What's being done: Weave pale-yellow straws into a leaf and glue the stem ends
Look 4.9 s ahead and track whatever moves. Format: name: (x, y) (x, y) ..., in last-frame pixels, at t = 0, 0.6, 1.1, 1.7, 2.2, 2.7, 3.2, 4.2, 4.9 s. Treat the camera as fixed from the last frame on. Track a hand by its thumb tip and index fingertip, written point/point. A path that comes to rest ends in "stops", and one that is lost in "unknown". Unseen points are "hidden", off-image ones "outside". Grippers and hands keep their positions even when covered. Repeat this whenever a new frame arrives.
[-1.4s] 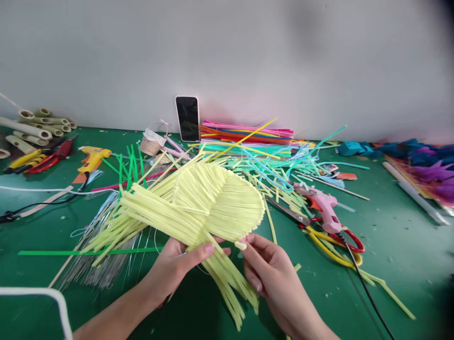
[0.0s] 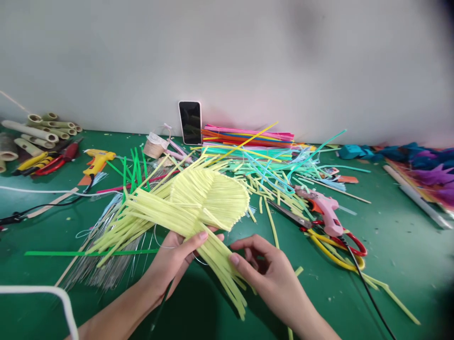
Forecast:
pale-yellow woven straw leaf: (199, 212) (200, 213) (208, 217) (204, 214) (206, 215) (199, 213) stops
left hand: (211, 230)/(214, 223) (211, 230)/(212, 219) (216, 238)/(217, 228) (212, 234)/(214, 230) (212, 236)/(215, 233) (202, 230)/(207, 219) (204, 230)/(209, 224) (202, 228)/(206, 217) (201, 228)/(197, 208)
right hand: (231, 251)/(231, 252) (239, 258)/(236, 266) (239, 265)/(236, 263) (236, 264)/(228, 252) (226, 263)/(219, 255) (231, 258)/(226, 260) (235, 256)/(233, 242) (228, 264)/(223, 270) (315, 209)/(337, 207)

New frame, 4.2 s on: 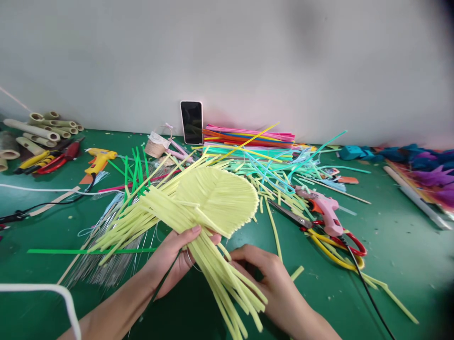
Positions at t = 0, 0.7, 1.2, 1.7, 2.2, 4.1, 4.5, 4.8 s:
pale-yellow woven straw leaf: (201, 212) (199, 210) (199, 210) (197, 208) (194, 206) (193, 206) stops
pink hot glue gun: (326, 208) (327, 207) (336, 205) (365, 205) hidden hidden hidden (306, 223)
left hand: (204, 227)/(208, 216) (203, 228)/(198, 208) (200, 228)/(200, 209) (197, 224)/(198, 207) (197, 222)/(199, 207) (195, 222)/(198, 205) (194, 221)/(197, 204) (193, 219)/(193, 202)
right hand: (229, 263)/(224, 269) (316, 209)/(337, 207) (326, 207)/(336, 211) (327, 209)/(350, 224) unknown

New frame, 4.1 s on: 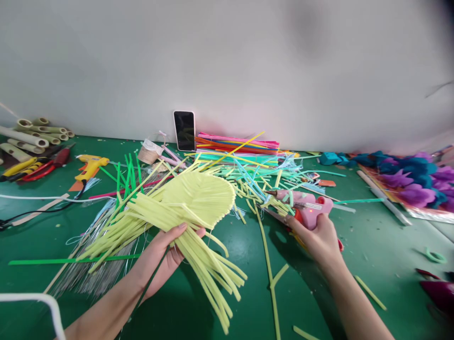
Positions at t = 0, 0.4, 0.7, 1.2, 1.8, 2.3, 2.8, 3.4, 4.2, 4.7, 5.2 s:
pink hot glue gun: hidden hidden (284, 221) (261, 238) (258, 237) (258, 238) (258, 239) stops

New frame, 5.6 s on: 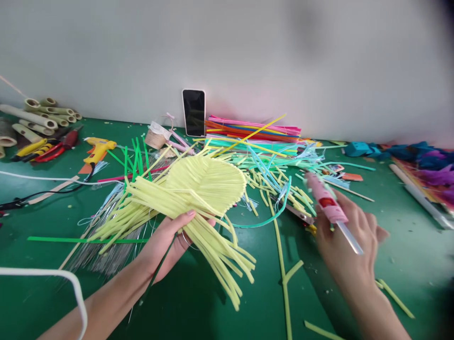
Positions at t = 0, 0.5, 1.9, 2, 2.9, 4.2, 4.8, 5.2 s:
pale-yellow woven straw leaf: (194, 196) (192, 196) (206, 204) (205, 204) (201, 207) (206, 208) (209, 209) (202, 206)
pink hot glue gun: (326, 201) (336, 208) (340, 221) stops
left hand: (195, 212)/(197, 197) (194, 212)/(196, 196) (209, 223)/(207, 206) (208, 223)/(208, 206) (212, 224)/(213, 213) (215, 229)/(216, 211) (219, 232)/(219, 213) (211, 224)/(214, 214)
right hand: (323, 211)/(329, 191) (334, 216)/(353, 196) (236, 248)/(227, 252) (239, 245)/(230, 248) (249, 250)/(249, 247) (238, 241)/(233, 245) (238, 239)/(236, 250) (247, 232)/(235, 236)

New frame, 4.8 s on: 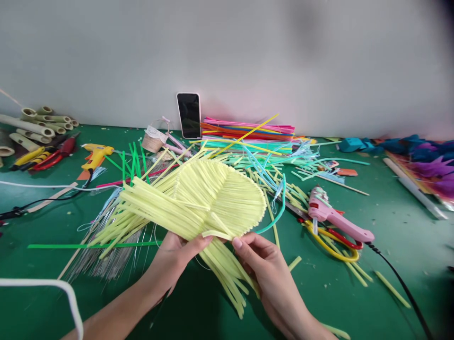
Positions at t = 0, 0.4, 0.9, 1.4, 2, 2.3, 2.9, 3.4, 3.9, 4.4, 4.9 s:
pale-yellow woven straw leaf: (206, 210) (199, 207) (194, 203) (192, 200) stops
pink hot glue gun: (332, 215) (332, 215) (332, 215) (325, 211) (348, 206) (329, 214) (271, 241) stops
left hand: (216, 232)/(216, 213) (208, 224)/(211, 214) (203, 218)/(203, 205) (198, 214)/(200, 201) (194, 215)/(196, 198) (195, 215)/(198, 202) (194, 214)/(198, 205) (197, 214)/(199, 205) stops
right hand: (234, 238)/(234, 248) (243, 230)/(232, 235) (241, 242)/(237, 239) (330, 223)/(337, 216) (333, 210)/(348, 210) unknown

